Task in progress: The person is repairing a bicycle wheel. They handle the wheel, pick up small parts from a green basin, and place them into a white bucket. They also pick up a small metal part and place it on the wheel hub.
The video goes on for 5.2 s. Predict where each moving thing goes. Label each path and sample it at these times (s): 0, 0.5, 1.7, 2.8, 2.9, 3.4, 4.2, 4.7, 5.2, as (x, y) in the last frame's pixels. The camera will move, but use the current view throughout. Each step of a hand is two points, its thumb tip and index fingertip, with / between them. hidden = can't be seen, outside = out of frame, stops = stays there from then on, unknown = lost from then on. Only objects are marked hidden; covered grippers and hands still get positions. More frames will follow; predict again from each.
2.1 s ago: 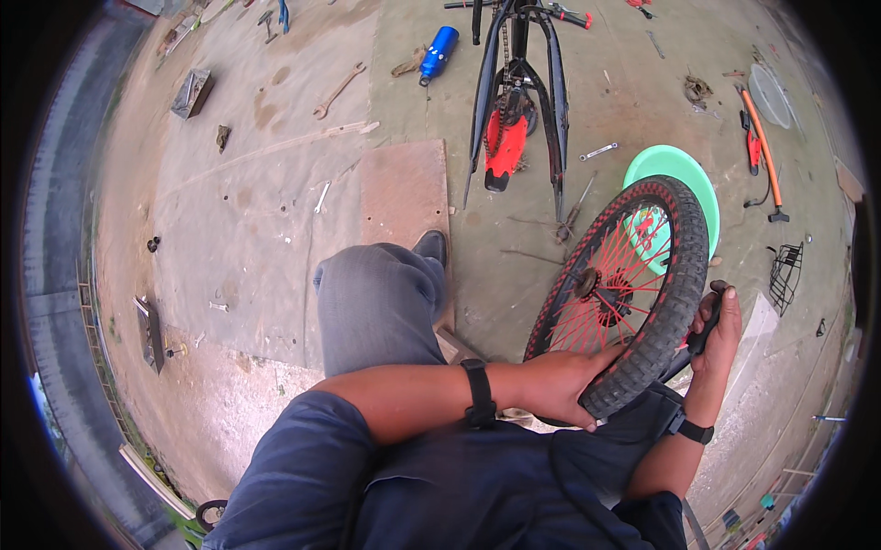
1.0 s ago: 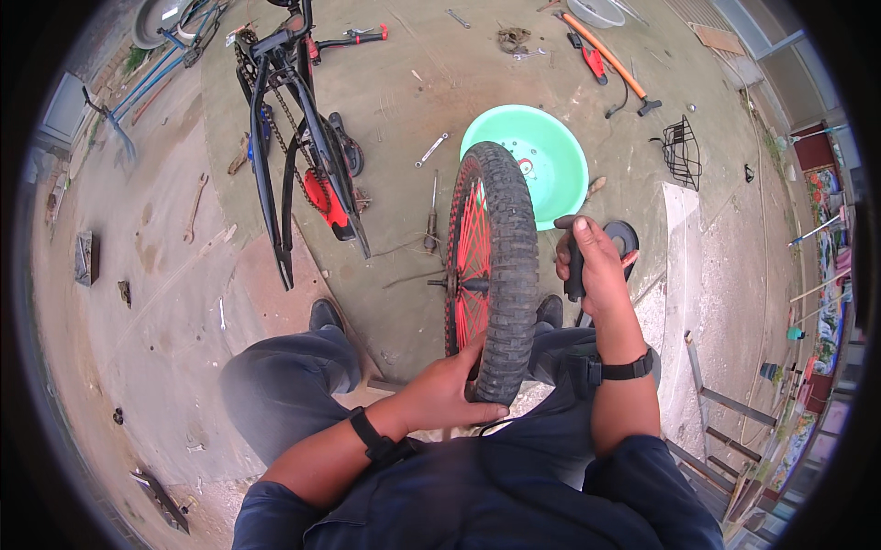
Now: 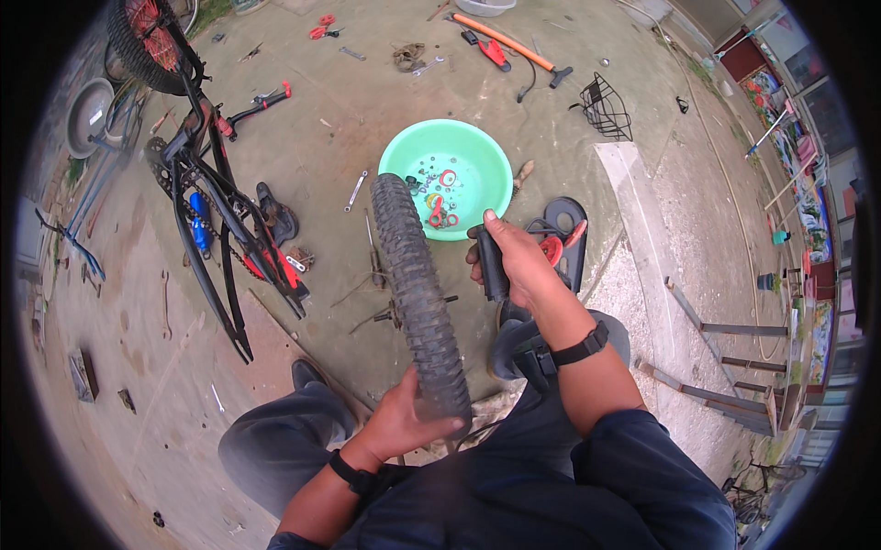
bicycle wheel with black tire and red spokes: (420, 302) (418, 303) (413, 303) (377, 280) (377, 279) (383, 283) (398, 261) (379, 268) (364, 279)
short black tube: (491, 261) (481, 264) (471, 258) hidden hidden (442, 325) (495, 317) (495, 317) hidden
left hand: (460, 422)/(433, 364) (458, 421)/(432, 366) (448, 420)/(425, 364) (400, 386)/(377, 361) (404, 393)/(380, 364) (425, 407)/(398, 375) (420, 350)/(395, 325) (401, 368)/(372, 343) (395, 387)/(385, 365)
right hand: (487, 214)/(472, 237) (477, 225)/(469, 232) (464, 239)/(464, 226) (448, 326)/(441, 313) (451, 322)/(442, 310) (465, 339)/(453, 329) (606, 343)/(599, 337) (519, 265)/(518, 274) (476, 233)/(473, 242)

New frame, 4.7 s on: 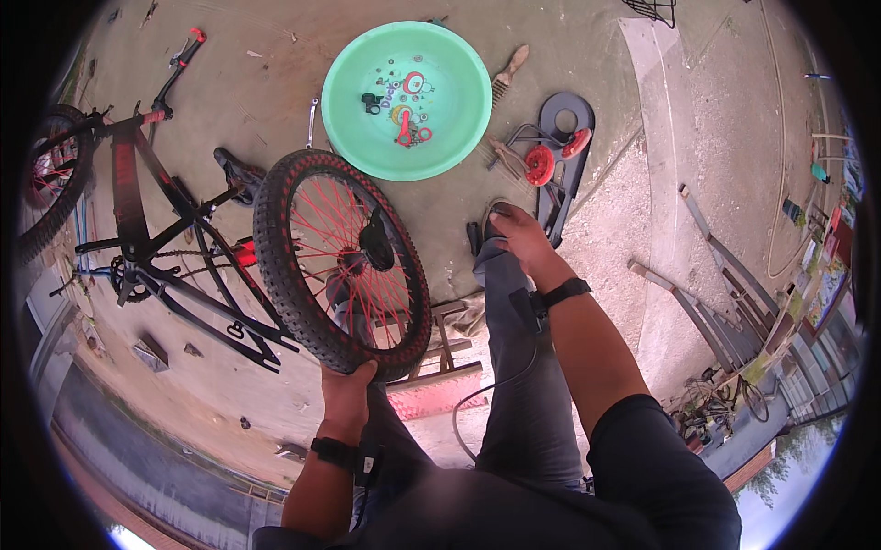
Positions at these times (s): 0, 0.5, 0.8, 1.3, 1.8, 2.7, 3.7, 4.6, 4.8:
green plastic basin with small parts: (406, 100) (408, 102) (405, 97) (424, 73) (448, 53) (451, 46) (427, 66) (437, 81) (442, 74)
left hand: (374, 365)/(352, 340) (371, 383)/(363, 366) (374, 382)/(362, 365) (372, 376)/(357, 354) (370, 375)/(351, 350) (370, 369)/(347, 342) stops
right hand: (490, 215)/(495, 207) (452, 150)/(452, 151) (443, 154)/(441, 150) (455, 159)/(449, 152) (481, 175)/(472, 158) (481, 183)/(473, 162) (452, 189)/(444, 176) (456, 211)/(448, 194) (458, 206)/(449, 191)

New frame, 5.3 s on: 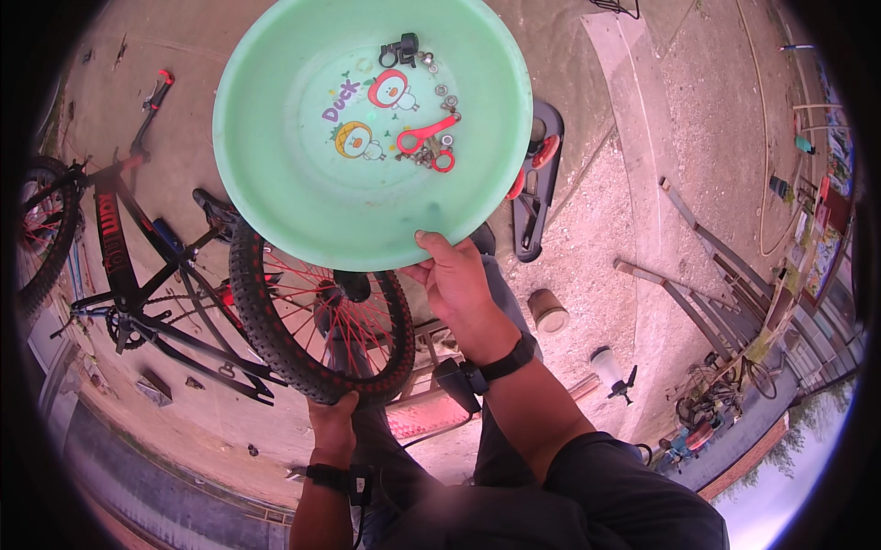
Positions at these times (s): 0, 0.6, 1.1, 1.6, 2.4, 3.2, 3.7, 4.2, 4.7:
bicycle wheel with black tire and red spokes: (324, 293) (323, 293) (321, 295) (323, 294) (326, 292) (299, 216) (182, 73) (184, 65) (189, 53)
green plastic basin with small parts: (373, 120) (377, 117) (381, 115) (475, 67) (508, 61) stops
left hand: (355, 395)/(333, 373) (356, 395)/(334, 374) (354, 396)/(333, 375) (357, 399)/(339, 379) (355, 399)/(338, 382) (246, 264)/(237, 252) (157, 103)/(152, 106) (171, 108)/(163, 113) (176, 98)/(165, 107)
right hand: (420, 234)/(414, 218) (422, 229)/(416, 214) (424, 217)/(418, 203) (487, 128)/(484, 124) (518, 125)/(509, 130) (648, 313)/(645, 308) (628, 304)/(627, 296) (604, 235)/(611, 232) (593, 40)/(600, 62)

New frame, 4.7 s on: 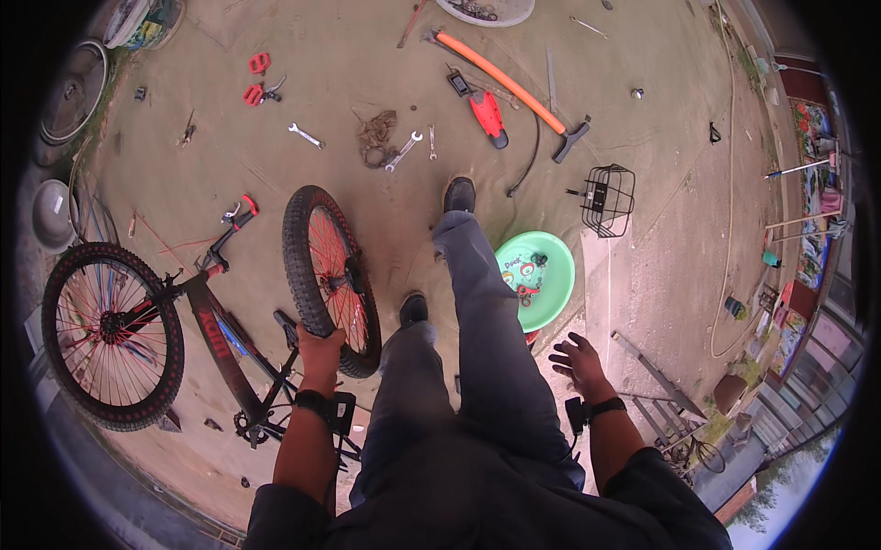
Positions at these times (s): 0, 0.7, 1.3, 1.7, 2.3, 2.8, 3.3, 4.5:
bicycle wheel with black tire and red spokes: (332, 280) (295, 90) (315, 23) (327, 24) (303, 49) (292, 61) (294, 60) (286, 72)
left hand: (338, 329)/(319, 320) (269, 128)/(257, 120) (292, 39)/(273, 36) (305, 40)/(277, 39) (270, 69)/(240, 69) (254, 76)/(218, 84) (254, 79)/(224, 83) (238, 93)/(207, 99)
right hand: (564, 342)/(569, 334) (593, 210)/(592, 212) (557, 82)/(558, 86) (545, 23)/(544, 30) outside/(528, 1) outside outside/(537, 5) (575, 7)/(569, 11)

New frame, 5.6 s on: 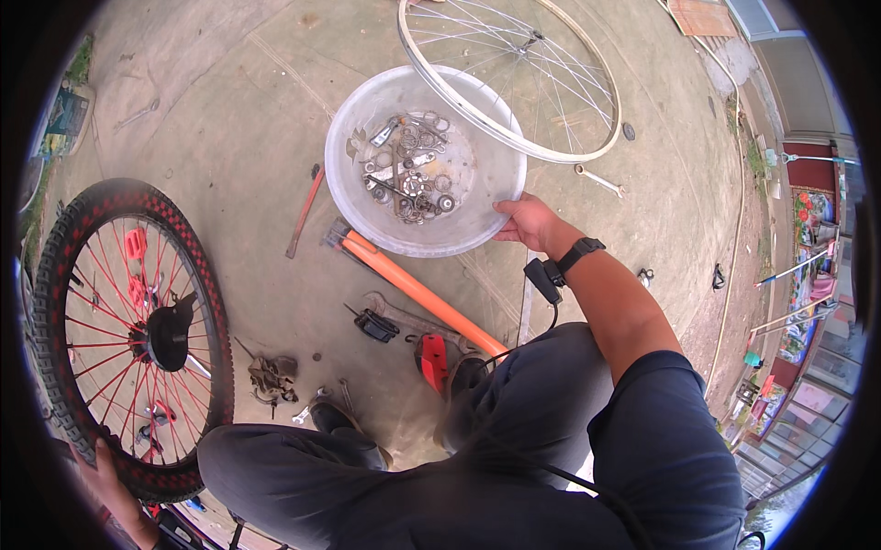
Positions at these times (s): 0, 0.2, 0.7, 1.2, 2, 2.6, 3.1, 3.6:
small metal nut: hidden hidden hidden hidden hidden (383, 140) (444, 162) hidden
left hand: (91, 439)/(77, 427) (91, 438)/(79, 424) (92, 443)/(81, 424) (92, 451)/(80, 433) (100, 463)/(92, 450) (110, 460)/(104, 449) (103, 454)/(103, 446) (99, 455)/(102, 449)
right hand: (495, 204)/(492, 200) (499, 218)/(497, 218) (443, 181)/(430, 165) (445, 178)/(440, 175) (413, 151)/(413, 142) (389, 140)/(382, 131) (447, 169)/(444, 162) (417, 192)/(419, 178)

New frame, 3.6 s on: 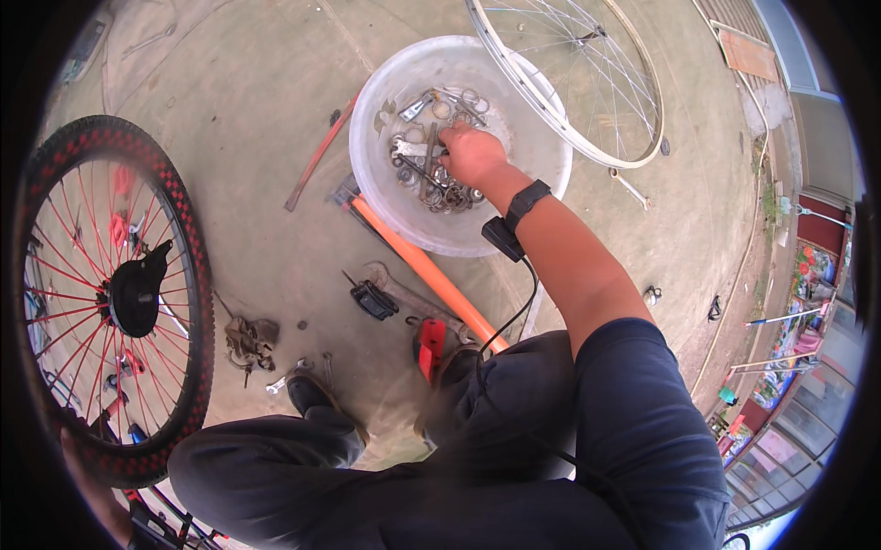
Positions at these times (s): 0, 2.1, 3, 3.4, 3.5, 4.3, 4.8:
bicycle wheel with black tire and red spokes: (114, 300) (113, 304) (100, 308) stops
small metal nut: hidden (391, 153) (327, 171) (295, 186) (289, 187) (280, 184) (281, 179)
left hand: (61, 423)/(65, 414) (66, 433)/(64, 412) (71, 427)/(57, 408) stops
right hand: (443, 161)/(447, 146) (397, 162)/(397, 151) (335, 201)/(330, 156) (302, 220)/(287, 172) (293, 227)/(284, 175) (288, 212)/(275, 171) (293, 200)/(271, 164)

